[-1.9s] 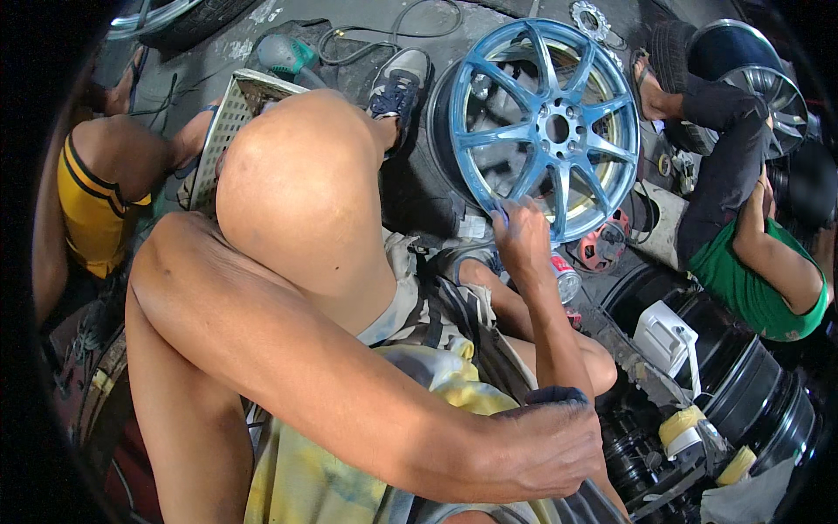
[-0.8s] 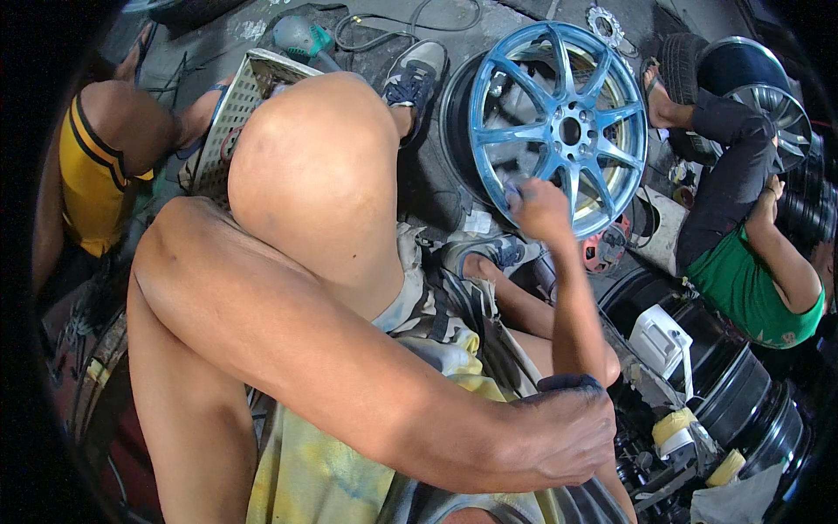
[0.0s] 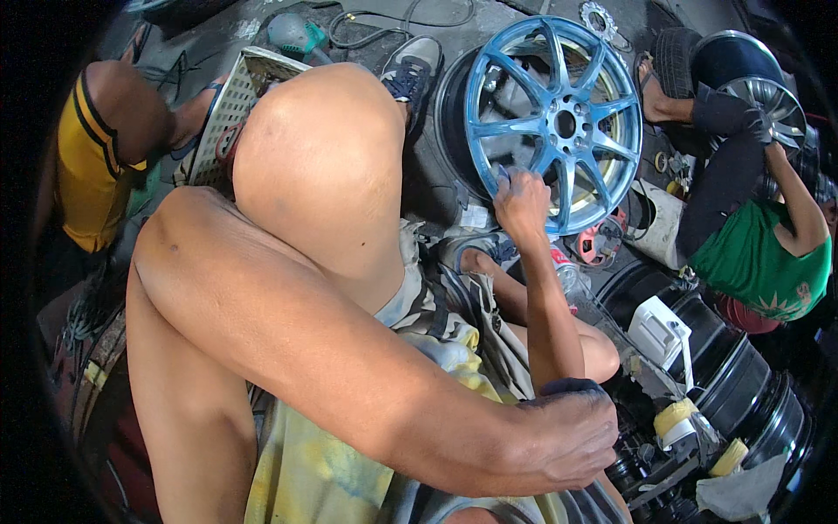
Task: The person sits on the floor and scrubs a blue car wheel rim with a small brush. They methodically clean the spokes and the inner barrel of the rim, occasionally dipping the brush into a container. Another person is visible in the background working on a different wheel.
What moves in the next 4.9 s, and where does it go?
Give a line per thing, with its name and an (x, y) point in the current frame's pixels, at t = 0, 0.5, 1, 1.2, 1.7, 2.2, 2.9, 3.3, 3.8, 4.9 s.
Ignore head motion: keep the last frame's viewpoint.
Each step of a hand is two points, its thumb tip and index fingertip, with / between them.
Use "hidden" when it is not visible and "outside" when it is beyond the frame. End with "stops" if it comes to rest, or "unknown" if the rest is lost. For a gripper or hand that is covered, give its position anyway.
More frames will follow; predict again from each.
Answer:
purple sanding pad: (500, 176) (503, 186) (513, 200) (508, 202) (506, 208) (502, 181) (498, 173) (497, 193) (504, 201) (489, 147)
dark blue-gray rag: (571, 386) (574, 377) (571, 376) (565, 379) (568, 364) (562, 375) (558, 366) (551, 362) (558, 352) (539, 351)
left hand: (571, 448)/(553, 437) (572, 445)/(558, 433) (566, 441)/(543, 430) (565, 433)/(544, 424) (549, 430)/(540, 417) (567, 411)/(539, 405) (546, 427)/(536, 410) (542, 420)/(530, 404) (541, 416)/(533, 398) (523, 415)/(520, 396)
right hand: (506, 185)/(509, 187) (510, 191)/(515, 190) (512, 200)/(513, 194) (506, 207)/(507, 203) (506, 210)/(509, 204) (500, 189)/(502, 187) (504, 178)/(503, 177) (496, 199)/(498, 190) (497, 203)/(497, 197) (484, 149)/(484, 144)

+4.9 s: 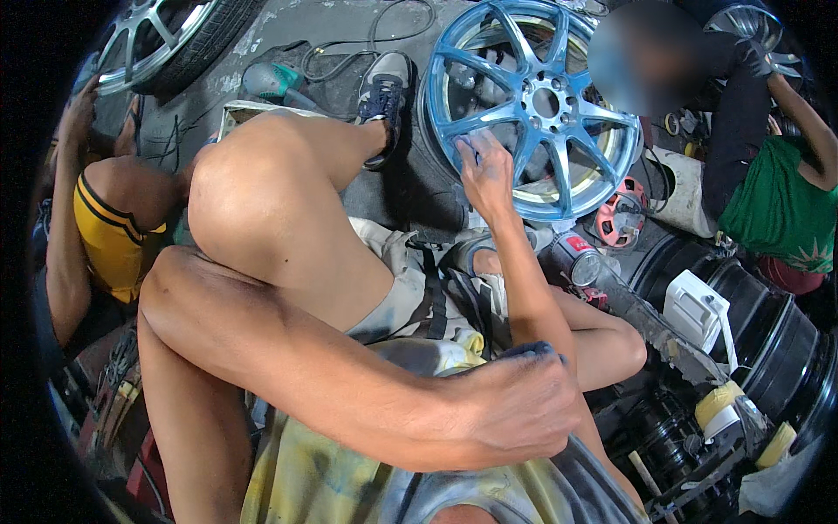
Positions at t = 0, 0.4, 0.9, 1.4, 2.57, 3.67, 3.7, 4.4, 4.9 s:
purple sanding pad: (469, 145) (471, 148) (560, 157) (510, 176) (505, 161) (513, 150) (516, 145) (527, 140) (502, 156)
dark blue-gray rag: (528, 350) (533, 346) (535, 346) (552, 342) stops
left hand: (514, 420)/(510, 399) (522, 412)/(514, 392) (533, 413)/(521, 396) (538, 411)/(527, 402) (549, 409)/(538, 402) (542, 409)/(532, 397) (542, 409)/(532, 397) (545, 409)/(538, 395) (543, 411)/(533, 401)
right hand: (464, 148)/(464, 143) (461, 147)/(463, 142) (557, 155)/(553, 147) (527, 186)/(511, 179) (515, 175)/(509, 167) (524, 171)/(522, 168) (526, 166)/(524, 163) (527, 167)/(525, 161) (507, 167)/(511, 164)

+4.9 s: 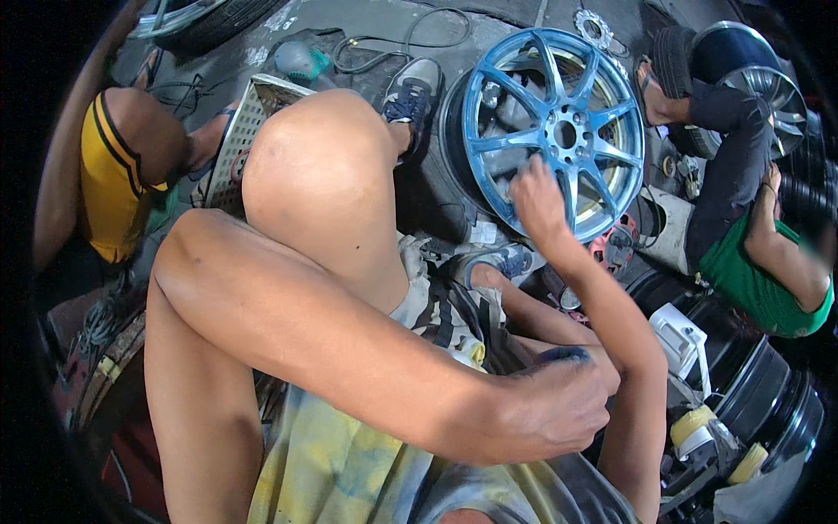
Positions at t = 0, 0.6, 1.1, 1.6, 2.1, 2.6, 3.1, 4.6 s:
purple sanding pad: (520, 179) (569, 168) (556, 162) (588, 165) (585, 172) (590, 172) (570, 169) (559, 168)
left hand: (549, 419)/(539, 409) (559, 418)/(550, 407) (561, 419)/(555, 407) (553, 428)/(547, 414) (552, 433)/(547, 419) (549, 427)/(544, 412) (554, 430)/(551, 415) (568, 420)/(558, 410)
right hand: (523, 191)/(527, 189) (574, 179)/(571, 158) (572, 177)/(550, 155) (575, 169)/(586, 165) (568, 176)/(581, 177) (575, 175)/(582, 172) (565, 180)/(570, 164) (555, 172)/(555, 162)

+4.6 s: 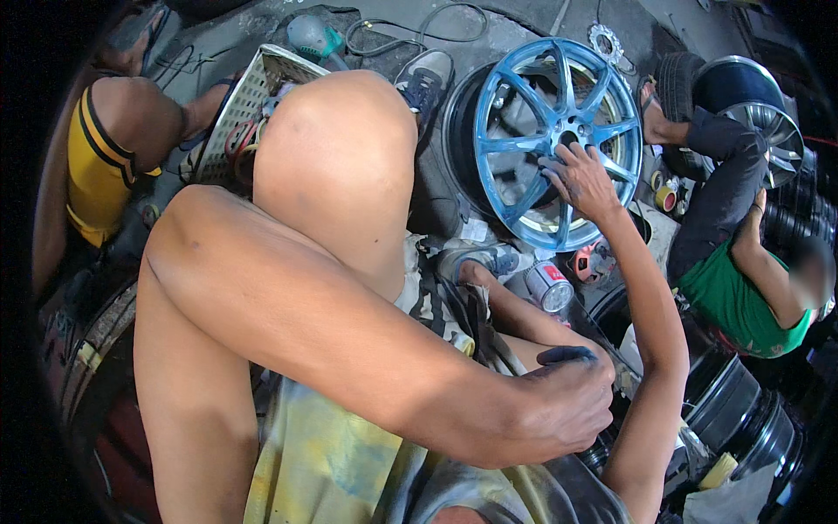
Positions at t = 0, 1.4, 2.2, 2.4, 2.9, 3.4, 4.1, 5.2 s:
purple sanding pad: (551, 172) (593, 170) (545, 172) (543, 175) (541, 169) (542, 175) (537, 174) (524, 202)
left hand: (561, 416)/(552, 406) (558, 413)/(555, 401) (558, 415)/(549, 401) (565, 409)/(558, 395) (560, 418)/(551, 403) (561, 420)/(552, 407) (560, 429)/(553, 409) (544, 410)/(534, 397)
right hand: (547, 175)/(547, 166) (577, 170)/(577, 158) (544, 182)/(544, 168) (539, 178)/(538, 165) (548, 175)/(545, 165) (542, 178)/(546, 170) (536, 182)/(538, 173) (523, 209)/(532, 189)

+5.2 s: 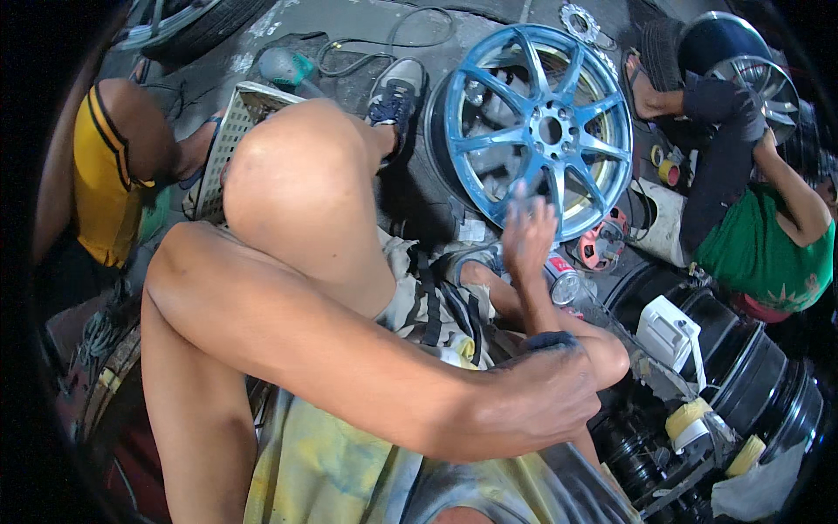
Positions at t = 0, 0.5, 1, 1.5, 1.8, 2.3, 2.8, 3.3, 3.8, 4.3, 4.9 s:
purple sanding pad: (520, 196) (525, 193) (542, 167) (564, 176) (517, 200) (515, 183) (520, 192) (529, 179) (542, 153) (514, 205) (533, 176)
dark blue-gray rag: (549, 342) (544, 343) (540, 333) (546, 318) (540, 329) (539, 331) (544, 319) (542, 324) (555, 325) (536, 309) (544, 320)
left hand: (538, 413)/(528, 400) (520, 403)/(514, 392) (516, 396)/(512, 382) (524, 391)/(519, 378) (514, 402)/(509, 387) (514, 390)/(516, 375) (512, 382)/(518, 363) (509, 382)/(514, 363) (513, 377)/(517, 358) (510, 371)/(521, 354) (510, 367)/(518, 356)
right hand: (519, 205)/(527, 183) (517, 196)/(529, 174) (528, 179)/(541, 160) (558, 178)/(567, 164) (511, 205)/(524, 183) (510, 198)/(526, 177) (511, 200)/(526, 180) (517, 191)/(531, 173) (530, 167)/(545, 152) (515, 201)/(519, 192) (532, 180)/(531, 168)

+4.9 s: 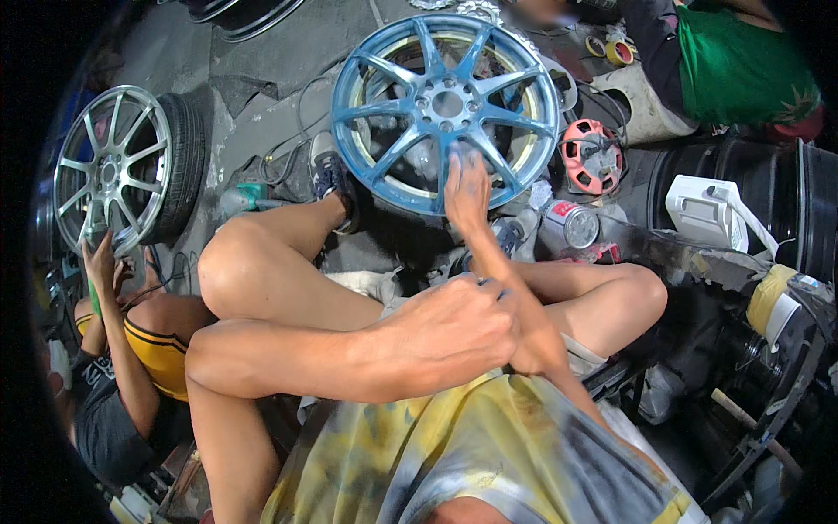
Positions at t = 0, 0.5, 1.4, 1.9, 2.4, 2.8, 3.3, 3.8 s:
purple sanding pad: (460, 153) (459, 146) (542, 89) (565, 168) (565, 168) (568, 179) (564, 162) (535, 150)
dark blue-gray rag: (488, 283) (491, 284) (489, 253) (412, 121) (446, 104) (520, 121) (392, 104) (365, 57)
left hand: (473, 343)/(476, 329) (470, 345)/(477, 330) (466, 304)/(463, 296) (406, 147)/(390, 135) (496, 128)/(458, 95) (526, 126)/(510, 126) (405, 106)/(383, 121) (374, 67)/(372, 69)
right hand: (458, 158)/(456, 148) (457, 158)/(457, 146) (539, 90)/(528, 113) (562, 165)/(570, 171) (561, 165)/(566, 163) (562, 175)/(562, 181) (564, 148)/(554, 154) (537, 143)/(538, 136)

